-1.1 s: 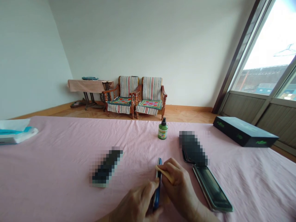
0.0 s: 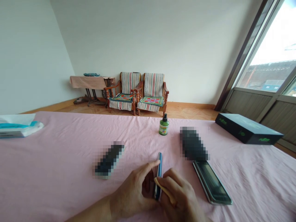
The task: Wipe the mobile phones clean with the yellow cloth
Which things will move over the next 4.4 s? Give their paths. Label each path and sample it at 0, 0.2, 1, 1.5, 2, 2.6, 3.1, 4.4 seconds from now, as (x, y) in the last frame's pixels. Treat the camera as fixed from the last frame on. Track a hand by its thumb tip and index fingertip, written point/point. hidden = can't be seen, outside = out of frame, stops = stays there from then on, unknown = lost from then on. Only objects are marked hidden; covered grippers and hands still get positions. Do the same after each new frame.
dark blue mobile phone: (159, 176) (158, 176) (158, 174) (158, 176) (152, 174) (151, 170) (145, 173) (148, 170)
yellow cloth: (166, 191) (163, 195) (160, 200) (164, 183) (165, 181) (171, 166) (159, 170) (168, 165)
left hand: (162, 209)/(162, 164) (160, 207)/(162, 165) (162, 207)/(162, 165) (162, 210)/(161, 165) (151, 190)/(157, 159) (146, 177)/(155, 169) (144, 177)/(148, 179) (145, 177)/(150, 175)
right hand: (165, 190)/(156, 191) (165, 192)/(154, 193) (163, 196)/(154, 201) (165, 187)/(155, 187) (165, 179)/(157, 180) (171, 160)/(165, 158) (160, 170)/(153, 174) (168, 164)/(161, 165)

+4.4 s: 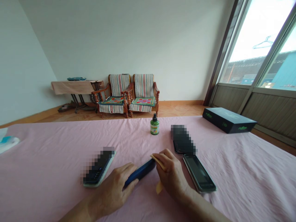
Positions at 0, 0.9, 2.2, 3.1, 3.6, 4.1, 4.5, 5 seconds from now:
yellow cloth: (159, 165) (160, 181) (164, 172) (163, 172) (145, 186) (148, 182) (152, 177) (161, 163)
left hand: (137, 180)/(142, 177) (138, 179)/(142, 176) (139, 190)/(145, 155) (143, 182)/(148, 176) (140, 186)/(145, 188) (140, 184)/(147, 184) (140, 185)/(146, 185) (140, 186)/(145, 189)
right hand: (159, 163)/(152, 166) (159, 160)/(154, 165) (157, 158)/(155, 164) (157, 157)/(155, 161) (148, 181)/(139, 184) (152, 176)/(143, 181) (155, 173)/(146, 177) (160, 160)/(154, 164)

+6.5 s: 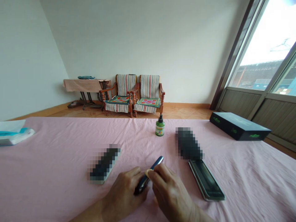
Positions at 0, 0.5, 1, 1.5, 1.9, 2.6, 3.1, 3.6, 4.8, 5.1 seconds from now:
dark blue mobile phone: (147, 176) (146, 177) (147, 176) (147, 176) (143, 173) (146, 169) stops
yellow cloth: (149, 173) (147, 175) (156, 167) (161, 167) (160, 176) (160, 179) (149, 176) (156, 180) (158, 183) (158, 183)
left hand: (144, 187)/(147, 189) (144, 187)/(147, 189) (143, 186)/(147, 188) (143, 184)/(147, 188) (144, 177)/(148, 169) (140, 175)/(148, 163) stops
right hand: (157, 178)/(148, 181) (155, 179)/(147, 181) (161, 173)/(153, 174) (164, 169)/(156, 170) (159, 170)/(153, 173) (159, 172)/(153, 172) (157, 184)/(145, 177) (159, 181)/(149, 179) stops

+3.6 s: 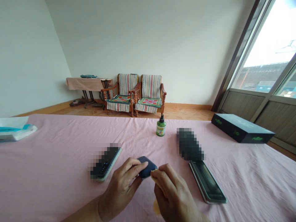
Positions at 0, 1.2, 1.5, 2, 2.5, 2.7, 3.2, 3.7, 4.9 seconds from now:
yellow cloth: (156, 181) (158, 183) (158, 183) (159, 182) (160, 180) (144, 179) (143, 181) (155, 178) (152, 193)
left hand: (141, 173)/(149, 164) (141, 174)/(149, 164) (141, 173)/(149, 164) (141, 174)/(149, 165) (142, 173)/(149, 165) (144, 176)/(150, 166) (143, 176)/(150, 165) (143, 175)/(150, 167) (148, 190)/(154, 167)
right hand: (159, 182)/(149, 179) (160, 181)/(149, 181) (160, 181)/(149, 181) (161, 178)/(151, 175) (161, 177)/(151, 175) (152, 188)/(141, 183) (151, 188)/(140, 186) (160, 178)/(149, 175) (154, 190)/(144, 193)

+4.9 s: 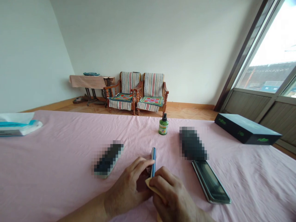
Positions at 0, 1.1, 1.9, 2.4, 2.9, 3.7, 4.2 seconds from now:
dark blue mobile phone: (153, 166) (152, 175) stops
yellow cloth: (155, 190) (165, 177) (158, 160) (154, 158) (156, 159) (162, 164) (160, 160)
left hand: (150, 187)/(157, 164) (147, 177)/(152, 168) (149, 183)/(154, 174) (147, 183)/(155, 176) (147, 180)/(154, 176) (148, 182)/(154, 175) (149, 182)/(154, 174)
right hand: (157, 187)/(147, 189) (165, 168)/(158, 168) (161, 164)/(154, 168) (160, 162)/(153, 165) (160, 163)/(154, 167) (163, 163)/(157, 164) (163, 161)/(156, 164)

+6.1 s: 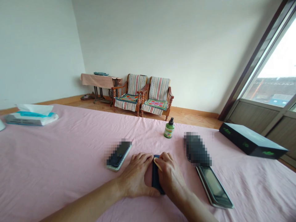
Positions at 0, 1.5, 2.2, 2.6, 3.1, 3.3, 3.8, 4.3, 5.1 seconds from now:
dark blue mobile phone: (157, 176) (158, 168) (157, 175) (157, 175) (158, 176) (160, 174) stops
yellow cloth: (158, 163) (155, 180) (159, 160) (159, 163) (158, 161) (163, 161) (163, 161) (166, 166) (163, 164)
left hand: (159, 194)/(159, 162) (157, 196)/(157, 160) (161, 193)/(159, 161) (161, 198)/(159, 161) (162, 198)/(159, 160) (161, 199)/(159, 160) (164, 199)/(162, 165) (164, 199)/(163, 167) (162, 198)/(162, 167)
right hand: (161, 165)/(154, 168) (160, 180)/(153, 186) (161, 163)/(156, 167) (161, 163)/(156, 168) (164, 161)/(158, 165) (164, 160)/(159, 166) (166, 162)/(159, 167) (169, 166)/(162, 170) (167, 164)/(161, 169)

